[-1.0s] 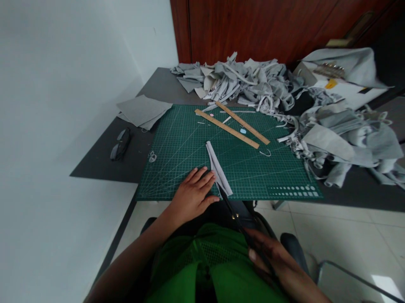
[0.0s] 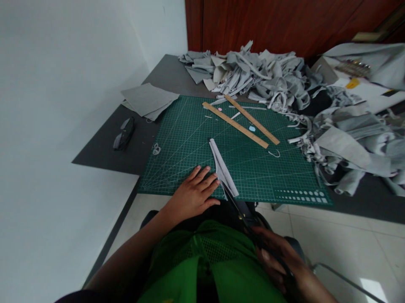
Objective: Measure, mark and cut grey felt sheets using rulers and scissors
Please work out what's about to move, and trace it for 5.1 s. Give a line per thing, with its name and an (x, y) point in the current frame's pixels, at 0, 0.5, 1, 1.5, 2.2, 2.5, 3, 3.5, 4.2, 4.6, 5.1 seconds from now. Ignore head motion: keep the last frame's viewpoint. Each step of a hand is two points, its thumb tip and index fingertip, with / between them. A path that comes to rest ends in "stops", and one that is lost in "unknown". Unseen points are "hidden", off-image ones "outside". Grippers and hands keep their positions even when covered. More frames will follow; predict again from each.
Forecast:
black tailor's scissors: (248, 229) (247, 226) (245, 225) (246, 226) (246, 226) (247, 226) (247, 228) (245, 210) (244, 219) (244, 219) (243, 227)
right hand: (260, 248)/(249, 231) (257, 243)/(246, 227) (255, 244)/(243, 227) (257, 245)/(245, 228) (254, 247)/(240, 230) (256, 244)/(246, 229) (259, 249)/(248, 231) (253, 223)/(242, 212) (252, 235)/(241, 221) (250, 237)/(240, 222) (253, 248)/(243, 230)

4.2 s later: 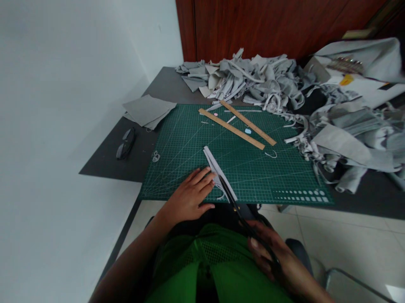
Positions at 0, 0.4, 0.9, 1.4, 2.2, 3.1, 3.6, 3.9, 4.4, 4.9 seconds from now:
black tailor's scissors: (243, 221) (243, 222) (242, 230) (246, 238) (241, 234) (236, 230) (235, 231) (235, 231) (235, 231) (234, 227)
left hand: (215, 206)/(216, 185) (209, 205)/(214, 183) (208, 207)/(214, 186) (206, 211)/(211, 190) stops
right hand: (250, 237)/(241, 224) (248, 239)/(240, 224) (251, 250)/(242, 233) (261, 260)/(246, 244) (254, 254)/(240, 239) (239, 251)/(228, 232) (239, 254)/(227, 235) (239, 253)/(227, 234) (238, 253)/(225, 234) (240, 246)/(230, 231)

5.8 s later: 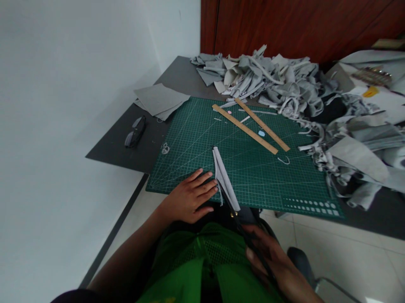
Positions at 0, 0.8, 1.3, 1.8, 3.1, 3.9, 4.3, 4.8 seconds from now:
black tailor's scissors: (240, 227) (240, 226) (240, 225) hidden (257, 233) (257, 234) (256, 234) (261, 243)
narrow tapered grey felt piece: (223, 178) (224, 177) (223, 177) (222, 175) (241, 185) (239, 186) (237, 184) (235, 187)
left hand: (213, 210)/(218, 192) (211, 209)/(219, 192) (213, 208)/(218, 192) (214, 205)/(220, 185) (236, 215)/(237, 183) (235, 211)/(237, 190) (224, 209)/(231, 190) (224, 206)/(228, 189)

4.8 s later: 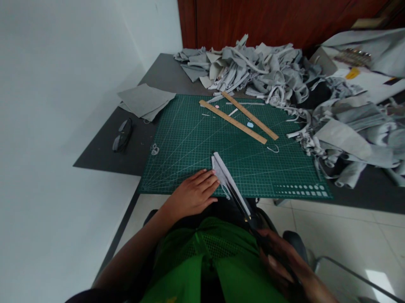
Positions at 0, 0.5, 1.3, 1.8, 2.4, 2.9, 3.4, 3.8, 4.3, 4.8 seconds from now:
black tailor's scissors: (254, 231) (254, 233) (251, 229) (249, 228) (250, 230) (246, 224) stops
right hand: (267, 252)/(255, 234) (269, 259)/(252, 240) (261, 249)/(250, 231) (260, 248)/(247, 231) (264, 249)/(251, 233) (256, 244)/(244, 227) (250, 240)/(243, 223) (250, 243)/(241, 224) (250, 245)/(240, 226) (248, 244)/(238, 228)

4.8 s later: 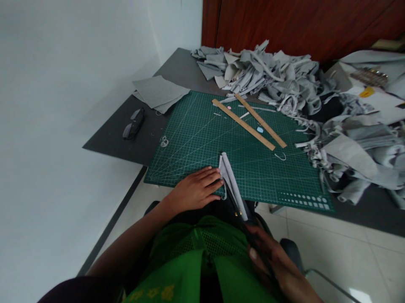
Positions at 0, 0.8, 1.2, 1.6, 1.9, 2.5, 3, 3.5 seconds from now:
black tailor's scissors: (244, 226) (244, 227) (245, 226) (245, 226) (245, 226) (245, 226) (244, 221) (244, 218)
right hand: (249, 245)/(237, 229) (248, 245)/(237, 231) (250, 243)/(240, 229) (252, 244)/(244, 229) (252, 245)/(243, 230) (251, 244)/(241, 230) (251, 237)/(246, 223) (250, 233)/(243, 220)

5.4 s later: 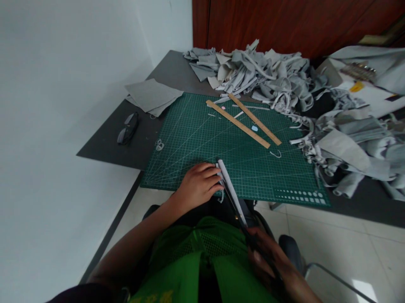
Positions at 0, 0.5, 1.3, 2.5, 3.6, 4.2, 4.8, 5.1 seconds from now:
left hand: (223, 187)/(223, 181) (223, 187)/(225, 185) (218, 192)/(225, 187) (216, 199)/(218, 185) stops

